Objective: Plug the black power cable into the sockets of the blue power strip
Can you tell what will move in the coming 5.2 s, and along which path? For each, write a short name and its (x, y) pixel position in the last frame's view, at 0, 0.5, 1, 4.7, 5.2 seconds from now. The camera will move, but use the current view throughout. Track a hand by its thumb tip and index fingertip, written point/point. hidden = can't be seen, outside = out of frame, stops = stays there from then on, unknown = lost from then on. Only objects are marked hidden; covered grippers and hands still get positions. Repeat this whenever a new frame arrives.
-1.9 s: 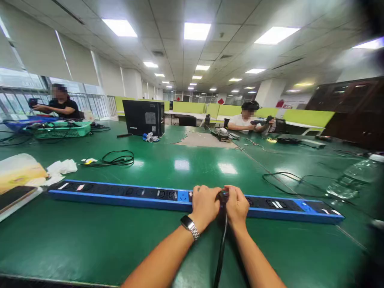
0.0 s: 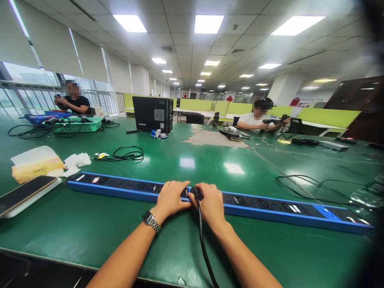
black power cable with plug: (197, 194) (197, 194) (228, 195) (231, 200) (231, 200)
left hand: (191, 202)/(190, 184) (192, 195)/(198, 186) (228, 196)/(228, 190) unknown
right hand: (192, 193)/(194, 190) (249, 192)/(249, 195) (249, 194)/(247, 195) (238, 197)/(233, 196) (238, 197)/(234, 195)

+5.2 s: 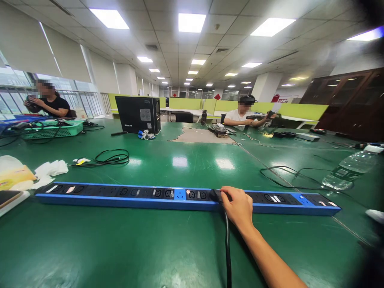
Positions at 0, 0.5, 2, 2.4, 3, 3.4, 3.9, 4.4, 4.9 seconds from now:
black power cable with plug: (217, 196) (216, 196) (182, 200) (179, 199) (135, 187) (139, 190) (144, 187) (184, 195) (184, 196)
right hand: (223, 192)/(219, 191) (219, 198)/(212, 187) (185, 199)/(189, 179) (182, 203)/(185, 186) (181, 205)/(185, 188) (182, 205)/(185, 189) (179, 203)/(183, 186) (192, 201)/(185, 185) (187, 203)/(186, 191)

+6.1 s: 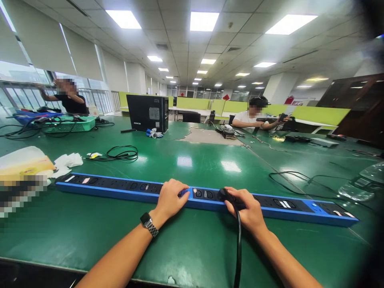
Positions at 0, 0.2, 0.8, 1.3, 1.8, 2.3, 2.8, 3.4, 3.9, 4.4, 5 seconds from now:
black power cable with plug: (226, 195) (225, 198) (228, 194) (183, 187) (189, 193) (195, 187) (227, 190) (223, 194) (229, 201) (218, 184) (180, 185)
left hand: (188, 192)/(190, 190) (200, 197)/(201, 195) (226, 193)/(234, 185) (187, 189)/(190, 180) (185, 201)/(193, 182) (183, 201)/(187, 178) (184, 203)/(186, 180) (186, 197)/(186, 183) (225, 201)/(228, 191) (214, 184)/(219, 175) (183, 186)/(185, 178)
right hand: (226, 202)/(227, 194) (224, 205)/(223, 194) (220, 203)/(222, 193) (216, 205)/(220, 192) (198, 200)/(199, 187) (193, 188)/(192, 179) (222, 192)/(223, 185) (220, 197)/(218, 188) (223, 204)/(222, 186) (219, 204)/(221, 190) (217, 205)/(221, 190)

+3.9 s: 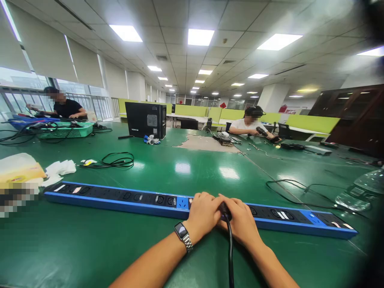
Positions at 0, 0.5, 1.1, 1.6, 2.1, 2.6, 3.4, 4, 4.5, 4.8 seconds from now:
black power cable with plug: (225, 211) (213, 194) (175, 195) (185, 204) (183, 204) (214, 197) (236, 201) (229, 202) (222, 204) (220, 207)
left hand: (220, 211)/(224, 201) (209, 194)/(214, 185) (178, 196)/(180, 187) (182, 205)/(190, 197) (176, 210)/(182, 185) (177, 213)/(182, 186) (178, 214)/(183, 189) (179, 214)/(183, 191) stops
right hand: (219, 215)/(218, 196) (215, 215)/(216, 200) (213, 216)/(217, 199) (213, 216)/(217, 199) (180, 207)/(177, 195) (208, 198)/(209, 189) (233, 203)/(233, 195) (225, 205)/(225, 197) (217, 205)/(218, 197) (216, 207)/(216, 199)

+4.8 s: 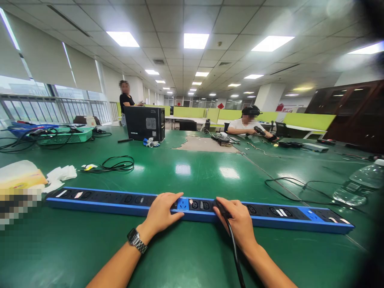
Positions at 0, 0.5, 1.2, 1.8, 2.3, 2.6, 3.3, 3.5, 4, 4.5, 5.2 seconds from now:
black power cable with plug: (220, 207) (221, 210) (224, 211) (161, 178) (145, 195) (146, 202) (146, 202) (151, 195) (223, 203) (221, 208) (224, 212)
left hand: (181, 214)/(183, 194) (212, 218)/(217, 202) (218, 209)/(228, 201) (166, 178)/(163, 167) (153, 196)/(155, 187) (148, 201)/(156, 193) (146, 209)/(149, 195) (146, 208)/(148, 195) (149, 211)/(148, 194) (156, 199)/(156, 192) (220, 208)/(228, 203)
right hand: (216, 208)/(216, 199) (216, 214)/(222, 196) (221, 214)/(221, 202) (214, 216)/(221, 201) (215, 215)/(221, 201) (214, 216)/(222, 201) (148, 207)/(149, 191) (152, 196)/(151, 186) (219, 204)/(218, 196) (217, 209)/(214, 200) (220, 214)/(220, 202)

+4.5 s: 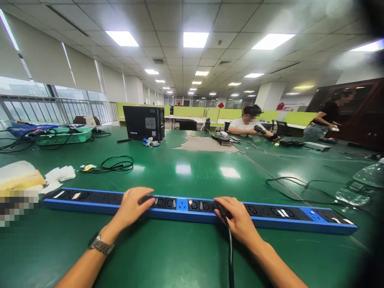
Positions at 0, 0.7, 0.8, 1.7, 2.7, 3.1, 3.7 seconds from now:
black power cable with plug: (220, 208) (224, 213) (223, 206) (182, 204) (222, 203) (218, 205) (218, 199)
left hand: (154, 199)/(155, 192) (219, 209)/(228, 203) (221, 204)/(230, 196) (181, 214)/(184, 188) (179, 216)/(179, 193) (194, 212)/(195, 197) (215, 200)/(222, 192)
right hand: (217, 209)/(214, 200) (220, 215)/(219, 202) (218, 213)/(219, 202) (209, 215)/(214, 200) (218, 204)/(217, 198) (214, 208)/(213, 199) (217, 216)/(218, 200)

